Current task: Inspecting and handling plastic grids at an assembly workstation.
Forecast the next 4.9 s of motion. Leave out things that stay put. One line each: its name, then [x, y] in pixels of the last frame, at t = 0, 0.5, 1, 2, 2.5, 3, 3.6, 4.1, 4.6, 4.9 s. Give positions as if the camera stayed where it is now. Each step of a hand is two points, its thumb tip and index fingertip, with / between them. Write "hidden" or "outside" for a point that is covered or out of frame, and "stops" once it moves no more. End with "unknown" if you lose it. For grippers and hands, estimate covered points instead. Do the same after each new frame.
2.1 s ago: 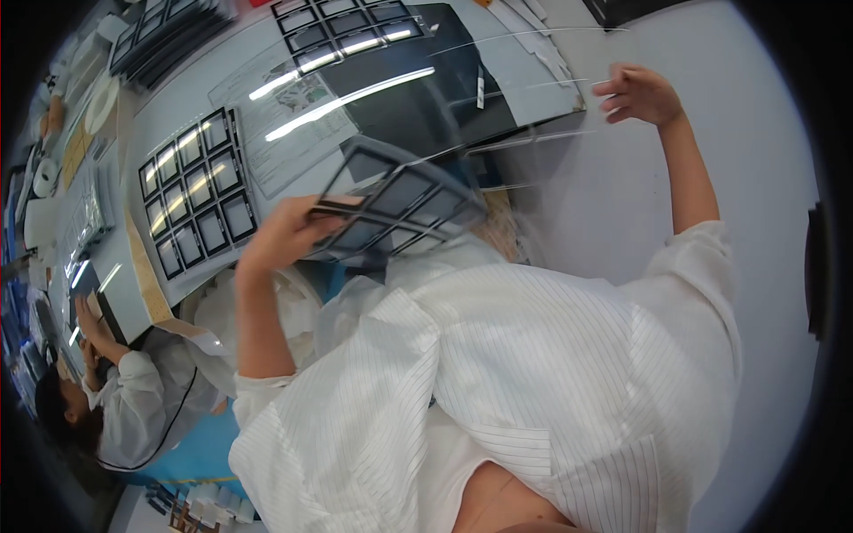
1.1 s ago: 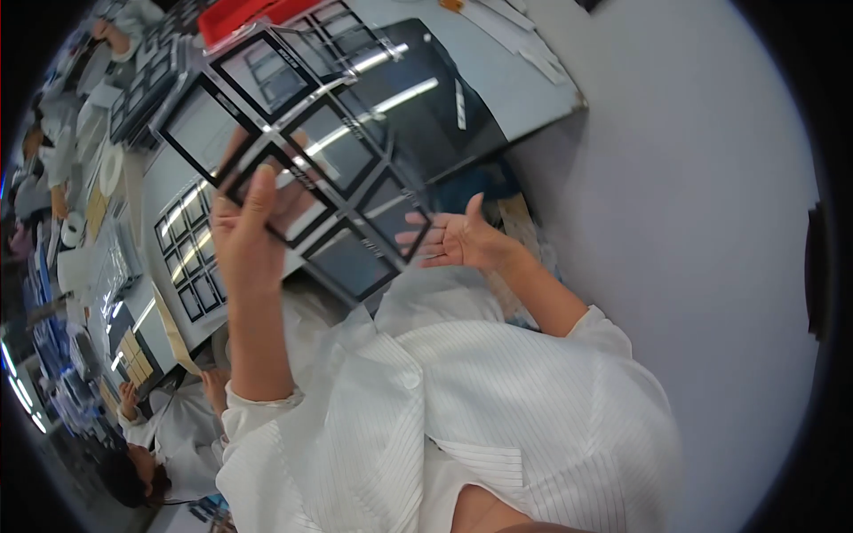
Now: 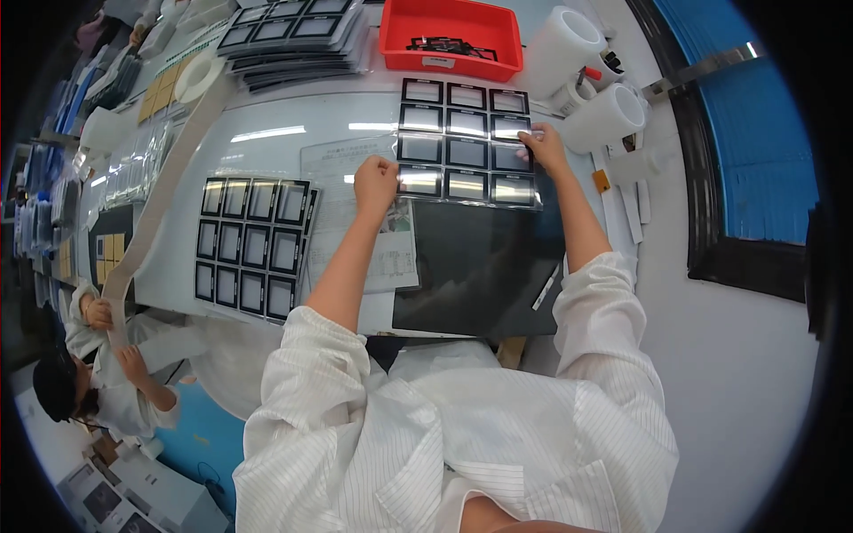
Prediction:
left hand: [397, 165]/[390, 171] [382, 200]/[370, 193] [288, 269]/[278, 265] [308, 254]/[287, 252] [307, 253]/[287, 252] [307, 254]/[283, 241] [303, 259]/[291, 247] [205, 287]/[198, 279] [204, 281]/[199, 281] [205, 278]/[203, 278]
right hand: [519, 135]/[529, 128] [453, 150]/[460, 131] [305, 190]/[320, 164] [319, 185]/[322, 160] [316, 186]/[325, 167] [300, 201]/[322, 168] [305, 204]/[319, 208] [294, 292]/[287, 235] unknown

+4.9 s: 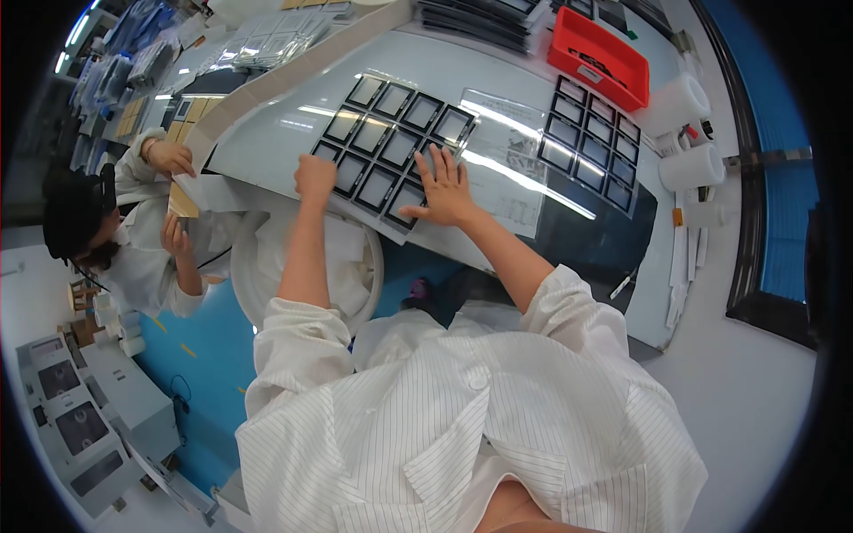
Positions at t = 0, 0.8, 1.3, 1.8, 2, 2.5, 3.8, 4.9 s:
clear sheet of black frames: [393, 147] [393, 147] [393, 147] [383, 141] [405, 129] [540, 256] [547, 268] [475, 306]
left hand: [314, 164]/[308, 165] [294, 179]/[294, 177] [291, 167]/[290, 172] [305, 159]/[309, 162] [308, 165]/[314, 159] [479, 293]/[482, 292] [498, 291]/[497, 285] [451, 281]/[464, 278]

